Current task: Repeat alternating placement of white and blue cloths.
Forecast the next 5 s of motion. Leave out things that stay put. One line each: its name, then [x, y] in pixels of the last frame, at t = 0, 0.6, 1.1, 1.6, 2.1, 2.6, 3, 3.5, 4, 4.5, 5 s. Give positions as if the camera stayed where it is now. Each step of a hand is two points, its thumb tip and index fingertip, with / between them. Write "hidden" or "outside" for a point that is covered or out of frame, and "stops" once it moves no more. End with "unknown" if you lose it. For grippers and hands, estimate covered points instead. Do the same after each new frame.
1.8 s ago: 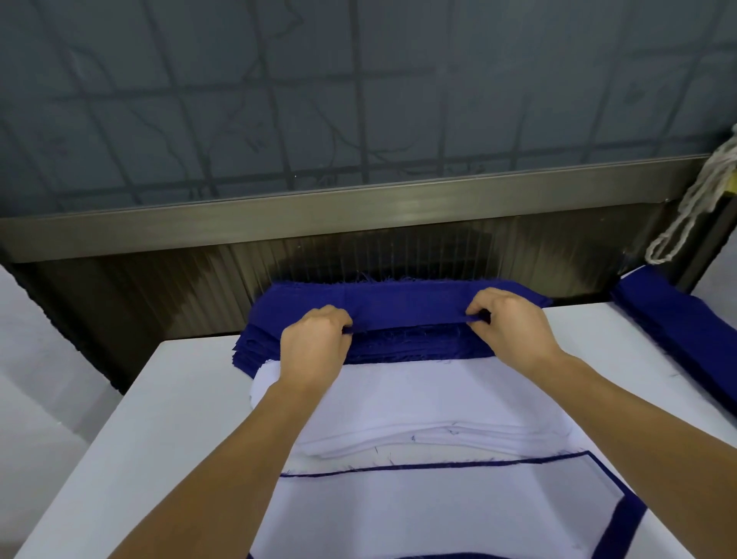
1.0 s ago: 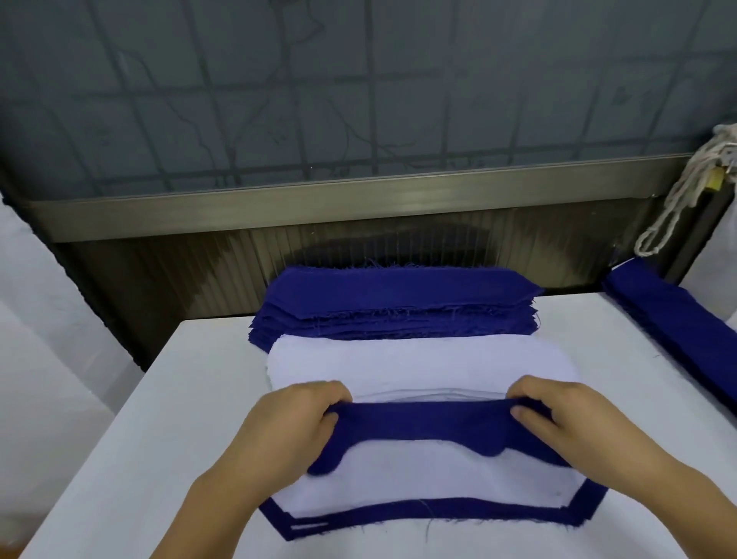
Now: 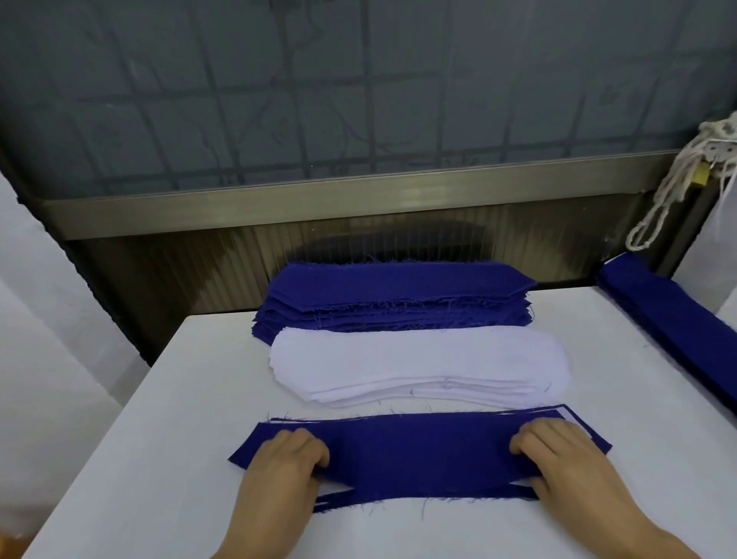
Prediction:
white cloth strip: [418, 355] [418, 355] [418, 355] [418, 355] [418, 355] [418, 352] [418, 354] [418, 357] [419, 366] [419, 432] [418, 389]
left hand: [297, 521]/[323, 497] [332, 484]/[349, 461] [329, 483]/[347, 465] [347, 434]/[336, 451] [352, 392]/[351, 366] [344, 399]/[352, 379] [344, 401]/[353, 387] [345, 394]/[350, 380] [326, 409]/[342, 396] [301, 436]/[328, 440] [299, 387]/[314, 386]
right hand: [559, 497]/[525, 463] [586, 493]/[546, 457] [542, 467]/[543, 466] [484, 432]/[478, 435] [497, 390]/[489, 368] [501, 387]/[493, 374] [500, 385]/[495, 375] [493, 383]/[490, 368] [506, 386]/[494, 384] [522, 432]/[508, 435] [541, 375]/[526, 365]

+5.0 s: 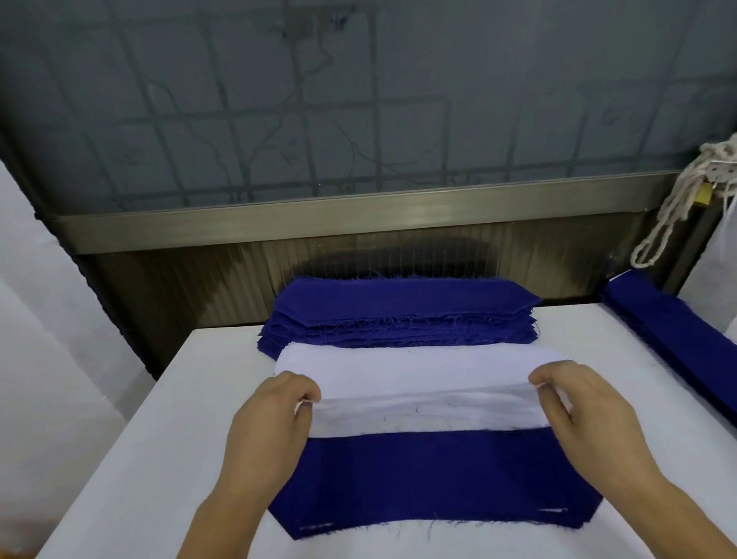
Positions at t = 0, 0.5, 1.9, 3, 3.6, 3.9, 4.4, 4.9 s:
white cloth strip: [424, 407] [429, 469] [428, 469] [428, 469] [428, 469] [428, 469] [428, 469] hidden
white cloth strip: [423, 367] [423, 367] [423, 367] [425, 365] [426, 371] [425, 375] [427, 379] [431, 461]
left hand: [304, 404]/[320, 403] [293, 535]/[326, 512] [361, 396]/[356, 365] [360, 402]/[359, 395] [348, 416]/[353, 399] [348, 429]/[355, 397] [346, 414]/[357, 397] [315, 461]/[340, 453]
right hand: [548, 394]/[532, 384] [563, 470]/[538, 478] [495, 414]/[487, 387] [497, 393]/[495, 389] [501, 393]/[493, 394] [507, 415]/[496, 397] [516, 394]/[500, 396] [541, 443]/[524, 443]

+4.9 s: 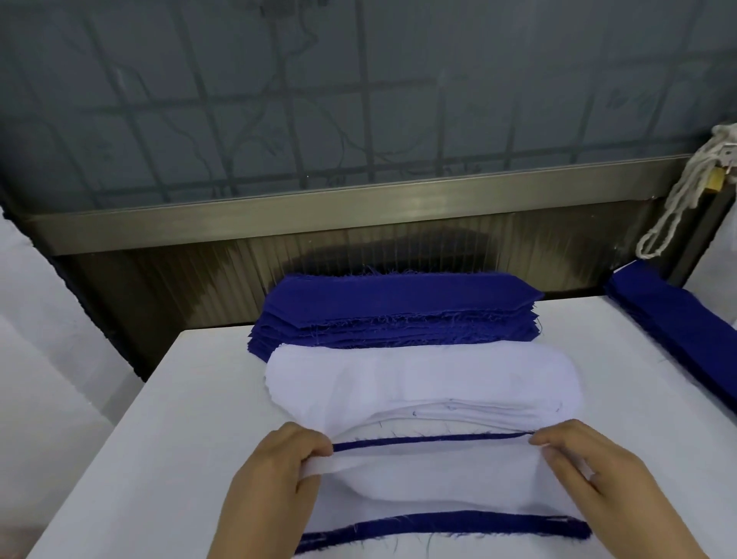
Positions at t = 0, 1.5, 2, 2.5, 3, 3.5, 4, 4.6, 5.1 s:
left hand: [306, 473]/[332, 466] [254, 522]/[290, 487] [248, 511]/[291, 464] [224, 488]/[241, 451] [304, 470]/[288, 448] [293, 470]/[295, 425] [342, 406]/[340, 390] [397, 400]/[400, 369] [349, 384]/[326, 359]
right hand: [545, 450]/[528, 452] [539, 480]/[520, 489] [537, 485]/[517, 497] [545, 515]/[524, 502] [535, 493]/[534, 504] [536, 490]/[532, 500] [494, 471]/[509, 482] [497, 468]/[500, 465] [459, 423]/[455, 393]

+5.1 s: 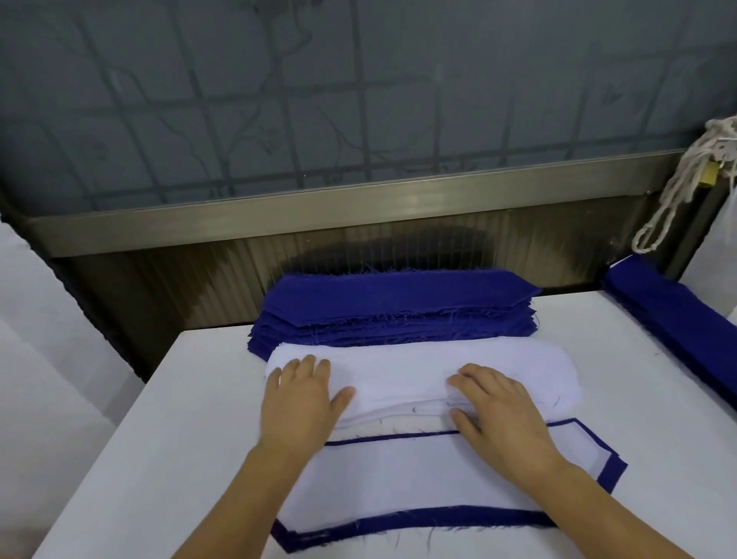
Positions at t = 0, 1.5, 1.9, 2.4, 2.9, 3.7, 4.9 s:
blue cloth strip: [400, 292] [407, 288] [410, 376] [422, 465] [424, 396] [428, 475] [434, 482]
left hand: [349, 381]/[326, 357] [372, 306]/[372, 303] [343, 385]/[348, 379] [329, 554]/[346, 511] [297, 427]/[314, 419] [273, 551]/[306, 517] [355, 358]/[363, 339]
right hand: [458, 419]/[454, 389] [449, 299]/[447, 299] [487, 394]/[476, 388] [525, 540]/[506, 506] [555, 411]/[544, 396] [550, 494]/[540, 491] [492, 352]/[483, 333]

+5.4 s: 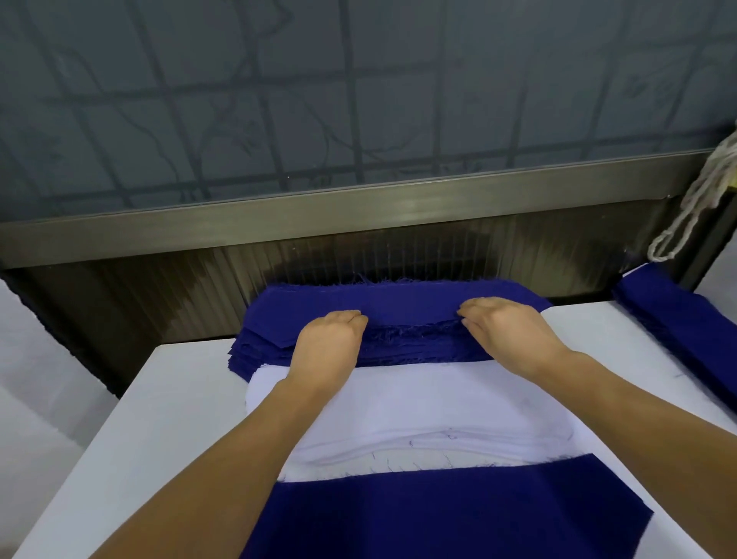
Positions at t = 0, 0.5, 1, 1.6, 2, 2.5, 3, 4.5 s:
blue cloth strip: [398, 304] [405, 305] [408, 345] [417, 498] [409, 405] [381, 265] [390, 305] [394, 304]
left hand: [340, 346]/[355, 332] [361, 325]/[360, 325] [319, 372]/[335, 357] [286, 558]/[319, 519] [284, 391]/[303, 377] [255, 294]/[279, 281] [266, 332]/[286, 312] [359, 425]/[353, 425]
right hand: [472, 317]/[460, 312] [464, 323]/[462, 323] [494, 361]/[483, 352] [550, 530]/[526, 516] [525, 379]/[510, 371] [500, 282]/[479, 270] [508, 299]/[499, 286] [495, 415]/[496, 423]

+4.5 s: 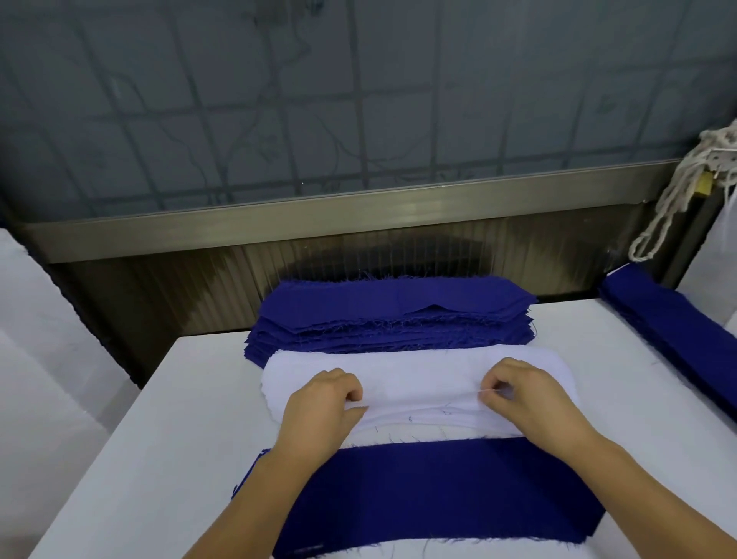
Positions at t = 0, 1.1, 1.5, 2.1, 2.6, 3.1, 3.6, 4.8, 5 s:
white cloth strip: [419, 375] [418, 482] [417, 415] [423, 487] stops
white cloth strip: hidden [416, 378] [416, 378] [416, 378] [416, 378] [416, 378] [414, 380] [420, 388] [411, 420]
left hand: [364, 401]/[359, 401] [315, 468]/[299, 472] [291, 439]/[305, 434] [282, 545]/[310, 528] [321, 516]/[316, 512] [342, 422]/[341, 392] [346, 427]/[351, 405] [330, 411]/[337, 404] [317, 413]/[329, 414]
right hand: [485, 392]/[486, 398] [511, 463]/[507, 463] [544, 423]/[534, 419] [552, 490]/[533, 494] [534, 492]/[537, 500] [500, 416]/[489, 388] [492, 399]/[486, 395] [516, 401]/[509, 392] [512, 405]/[507, 404]

